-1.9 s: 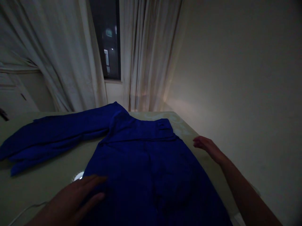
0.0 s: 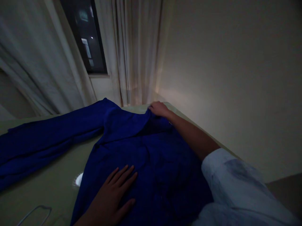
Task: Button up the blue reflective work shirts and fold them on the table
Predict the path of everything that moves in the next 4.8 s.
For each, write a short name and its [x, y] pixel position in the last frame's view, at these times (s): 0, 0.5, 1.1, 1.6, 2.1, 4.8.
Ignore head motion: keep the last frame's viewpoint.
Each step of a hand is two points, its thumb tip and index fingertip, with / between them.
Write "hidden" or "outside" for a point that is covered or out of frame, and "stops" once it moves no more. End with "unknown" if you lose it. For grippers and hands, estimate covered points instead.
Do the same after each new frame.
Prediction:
blue reflective work shirt: [142, 164] [139, 164] [144, 161] [139, 161] [144, 162] [145, 153]
left hand: [132, 199]/[137, 174] [131, 200]/[138, 174] [132, 199]/[138, 174] [131, 199]/[140, 177] [132, 201]/[139, 176] [136, 167]/[136, 153]

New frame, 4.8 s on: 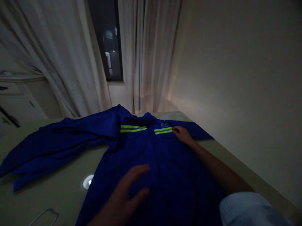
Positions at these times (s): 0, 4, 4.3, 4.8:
blue reflective work shirt: [156, 171] [163, 172] [167, 175] [174, 173]
left hand: [144, 188]/[146, 169] [117, 104]/[116, 94] [161, 145]/[165, 141] [170, 128]/[168, 128]
right hand: [173, 131]/[171, 130] [191, 139]/[190, 137] [193, 139]/[192, 137] [194, 139]/[193, 138]

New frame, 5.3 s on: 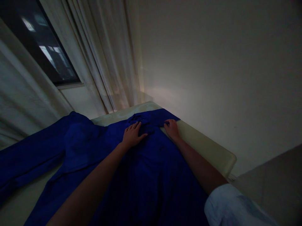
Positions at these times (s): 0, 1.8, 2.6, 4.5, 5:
blue reflective work shirt: [144, 169] hidden [118, 185] [90, 145] [105, 147]
left hand: [145, 133]/[141, 124] [88, 153]/[88, 146] [92, 157]/[90, 156] outside/[26, 151] [70, 184]/[76, 181]

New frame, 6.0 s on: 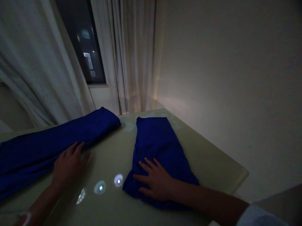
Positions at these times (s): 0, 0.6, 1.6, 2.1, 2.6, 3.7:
blue reflective work shirt: [158, 154] [175, 125] [179, 125] stops
blue reflective work shirt: [54, 143] [37, 146] [50, 199] [85, 221] [117, 137] [136, 173]
left hand: [89, 150]/[82, 143] [67, 147]/[63, 144] [82, 211]/[92, 185] [70, 206]/[67, 193] [100, 124]/[87, 112] [101, 183]/[104, 177]
right hand: [138, 194]/[132, 176] [177, 139]/[170, 135] [159, 133]/[155, 137] [139, 155]/[138, 149] [162, 122]/[164, 119] [182, 131]/[181, 135]

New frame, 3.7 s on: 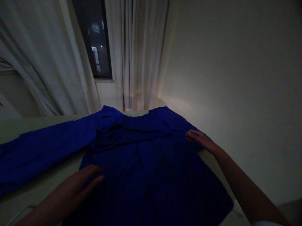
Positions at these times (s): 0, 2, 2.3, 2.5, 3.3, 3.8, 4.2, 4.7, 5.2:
blue reflective work shirt: [144, 169] [137, 158] [137, 161] [138, 165] [135, 163] [136, 164] [135, 160] [141, 164] [142, 164]
left hand: [106, 176]/[107, 170] [68, 147]/[42, 147] unknown

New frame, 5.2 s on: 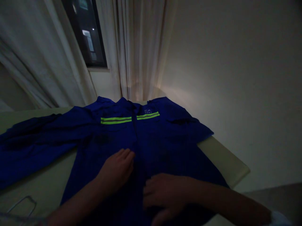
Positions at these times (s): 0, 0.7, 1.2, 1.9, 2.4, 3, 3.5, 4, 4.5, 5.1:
blue reflective work shirt: [139, 157] [140, 164] [141, 164] [142, 147] [139, 150] [139, 150] [139, 150] [138, 150] [139, 147] [138, 151]
left hand: [131, 161]/[135, 161] outside outside [155, 174]/[161, 157] [156, 174]/[161, 158] [156, 174]/[161, 158] [157, 174]/[161, 158] [157, 174]/[161, 159] [156, 174]/[162, 156] [157, 175]/[160, 156]
right hand: outside/[146, 213] outside [191, 207]/[194, 220] [131, 122]/[134, 118] [134, 119]/[135, 119] [134, 119]/[135, 120] [134, 119]/[135, 120] [135, 118]/[135, 117] [135, 120]/[134, 117] [132, 118]/[131, 116]

